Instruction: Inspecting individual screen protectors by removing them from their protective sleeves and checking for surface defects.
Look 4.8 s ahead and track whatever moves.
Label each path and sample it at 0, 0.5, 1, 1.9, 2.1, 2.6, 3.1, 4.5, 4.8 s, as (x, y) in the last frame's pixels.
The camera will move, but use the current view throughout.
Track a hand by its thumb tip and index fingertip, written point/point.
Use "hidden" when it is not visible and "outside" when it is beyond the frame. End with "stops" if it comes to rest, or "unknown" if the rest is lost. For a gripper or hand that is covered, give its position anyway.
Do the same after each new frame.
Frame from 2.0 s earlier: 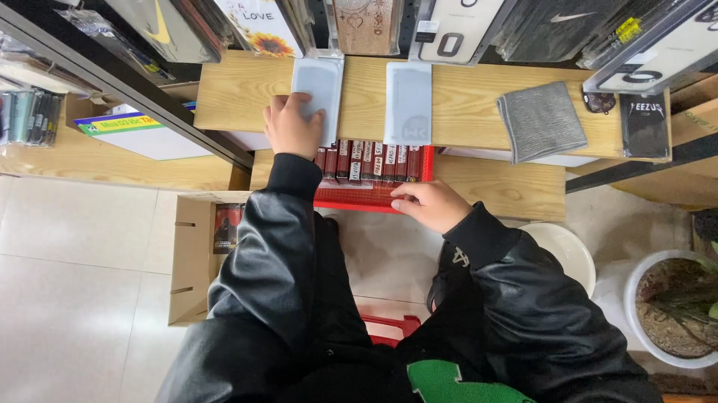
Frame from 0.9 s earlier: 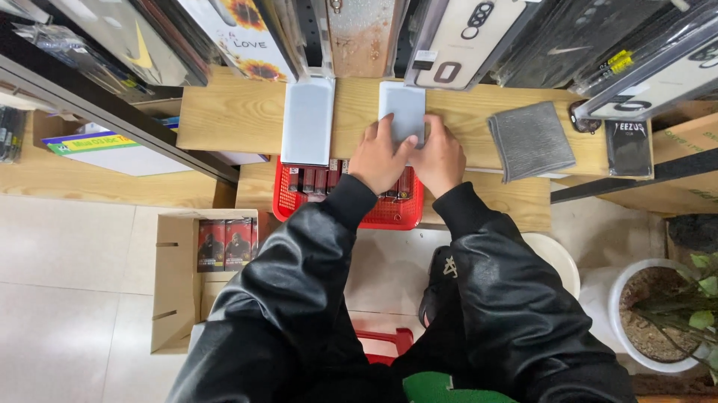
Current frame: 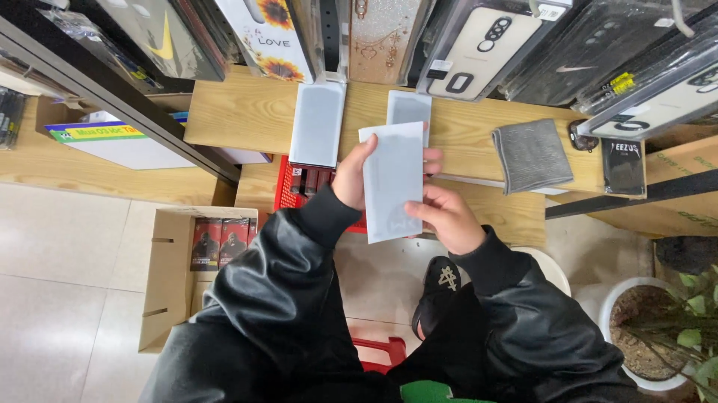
translucent white protective sleeve: (394, 181) (399, 202) (414, 190) (411, 193) (409, 194) (399, 191) (401, 203) (433, 270) (431, 267)
black glass screen protector: hidden hidden hidden (408, 187) (409, 181) (399, 173) (402, 179) (482, 187) (503, 175)
left hand: (376, 130)/(429, 130) (389, 155)/(457, 187) (422, 200)/(429, 182) (396, 174)/(441, 195) (395, 175)/(438, 199) (374, 149)/(432, 171) (383, 166)/(434, 186) (427, 242)/(473, 254) (426, 232)/(473, 245)
right hand: (404, 203)/(400, 201) (397, 246)/(387, 241) (396, 234)/(396, 245) (395, 226)/(398, 226) (400, 229)/(399, 224) (391, 229)/(384, 231) (461, 175)/(443, 179) (544, 140)/(499, 134) (569, 136)/(525, 126)

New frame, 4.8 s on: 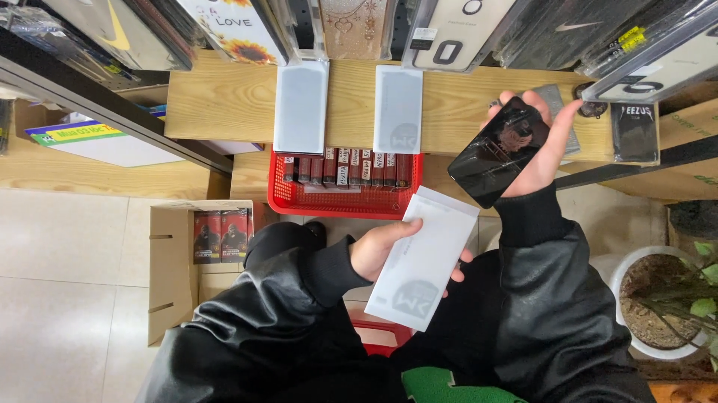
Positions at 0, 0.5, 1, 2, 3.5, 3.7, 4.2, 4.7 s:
translucent white protective sleeve: (422, 259) (410, 245) (403, 233) (384, 209) (380, 206) (382, 209) (362, 190) (373, 204)
black glass screen protector: (499, 152) (418, 217) (406, 222) (388, 203) (384, 202) (386, 209) (365, 181) (378, 198)
left hand: (417, 220)/(468, 231) (396, 190)/(453, 212) (385, 177)/(437, 198) (362, 161)/(403, 160) (356, 164)/(393, 162) (365, 164)/(402, 165) (332, 139)/(396, 151) (359, 149)/(411, 158)
right hand: (571, 105)/(523, 96) (480, 138)/(434, 144) (469, 158)/(428, 135) (416, 200)/(398, 146) (411, 213)/(383, 170) (418, 202)/(395, 153) (374, 291)/(340, 245) (392, 233)/(366, 185)

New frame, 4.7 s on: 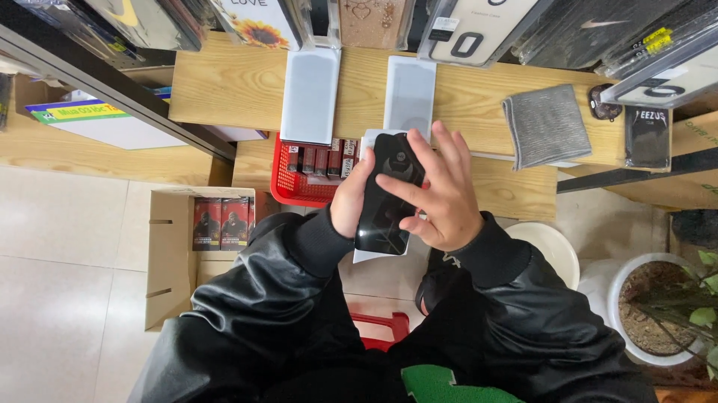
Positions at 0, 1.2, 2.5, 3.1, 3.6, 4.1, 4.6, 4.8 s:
translucent white protective sleeve: (384, 199) (376, 188) (384, 213) (385, 203) (387, 199) (368, 178) (343, 159) (345, 159)
black glass screen protector: (389, 194) (379, 176) (401, 208) (396, 194) (395, 192) (372, 169) (343, 149) (343, 148)
left hand: (373, 142)/(426, 154) (340, 134)/(404, 149) (391, 162)/(418, 163) (373, 161)/(417, 158) (375, 148)/(420, 157) (338, 130)/(395, 131) (306, 118)/(356, 106) (302, 116)/(353, 102)
right hand: (402, 230)/(378, 180) (373, 271)/(344, 228) (417, 204)/(412, 142) (422, 190)/(426, 128) (420, 204)/(427, 129) (415, 232)/(398, 162) (418, 263)/(384, 198) (412, 264)/(380, 205)

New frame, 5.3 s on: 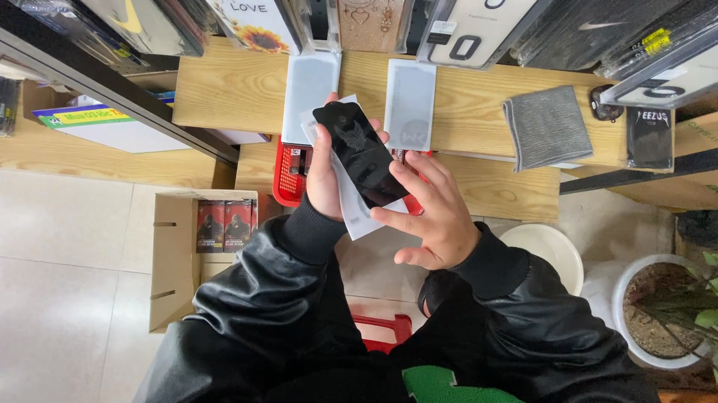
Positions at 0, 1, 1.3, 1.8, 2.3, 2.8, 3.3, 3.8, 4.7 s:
translucent white protective sleeve: (352, 170) (352, 175) (355, 179) (378, 195) (388, 195) (385, 190) (395, 179) (376, 172) (381, 175)
black glass screen protector: (361, 154) (362, 157) (369, 163) (399, 190) (404, 202) (403, 196) (407, 192) (449, 179) (454, 175)
left hand: (318, 125)/(335, 96) (319, 127)/(342, 103) (341, 130)/(352, 106) (387, 169)/(393, 121) (429, 213)/(420, 140) (426, 205)/(410, 131) (434, 205)/(405, 125) (403, 171)/(390, 117) (410, 172)/(401, 119)
right hand: (397, 265)/(369, 214) (402, 265)/(376, 212) (401, 275)/(372, 226) (416, 241)/(390, 190) (430, 219)/(413, 165) (434, 170)/(436, 158) (414, 183)/(419, 139) (489, 146)/(422, 146) (493, 151)/(419, 152)

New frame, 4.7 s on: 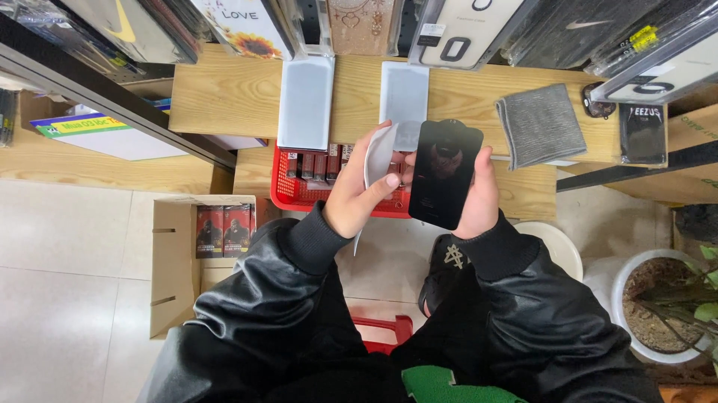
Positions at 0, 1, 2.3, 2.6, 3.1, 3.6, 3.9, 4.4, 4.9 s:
translucent white protective sleeve: (374, 176) (372, 174) (372, 174) (372, 174) (372, 174) (372, 173) (388, 180) (372, 196) (365, 191)
black glass screen protector: (445, 175) (445, 176) (444, 178) (444, 178) (444, 179) (438, 177) (418, 172) (384, 157) (371, 152)
left hand: (402, 173)/(393, 121) (401, 162)/(395, 118) (385, 162)/(384, 124) (386, 163)/(384, 125) (389, 161)/(387, 123) (387, 163)/(385, 124) (411, 188)/(405, 136) (363, 147)/(406, 146) (339, 143)/(402, 153)
right hand: (483, 149)/(411, 152) (489, 142)/(415, 148) (482, 157)/(416, 154) (479, 158)/(415, 154) (481, 153)/(414, 150) (472, 159)/(421, 130) (429, 180)/(444, 122) (436, 161)/(442, 129) (433, 159)/(432, 160)

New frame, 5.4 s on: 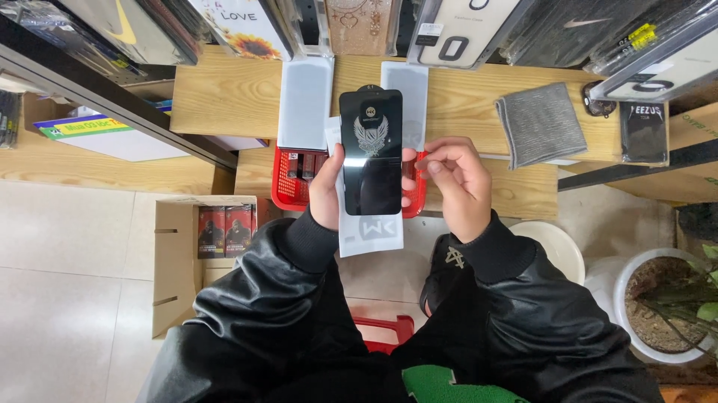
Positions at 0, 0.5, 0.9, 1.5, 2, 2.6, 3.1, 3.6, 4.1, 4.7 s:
translucent white protective sleeve: (366, 189) (366, 189) (373, 197) (393, 187) (389, 198) (388, 208) (390, 196) (394, 186) (394, 179) (391, 179)
black glass screen protector: (371, 151) (378, 154) (396, 166) (429, 178) (432, 193) (461, 170) (466, 151) (462, 150) (461, 149) (452, 151)
left hand: (339, 140)/(398, 145) (348, 146)/(397, 145) (379, 166)/(402, 147) (401, 172)/(423, 157) (398, 176)/(399, 175) (397, 174)/(405, 167) (398, 171)/(401, 170) (393, 173)/(399, 171) (395, 173)/(399, 171) (400, 177)/(403, 172)
right hand: (429, 161)/(424, 163) (418, 162)/(412, 169) (423, 175)/(434, 135) (432, 174)/(463, 117) (442, 197)/(476, 118) (494, 157)/(496, 108) (517, 132)/(506, 111) (510, 133)/(501, 116) (503, 131)/(504, 119) (483, 132)/(500, 119)

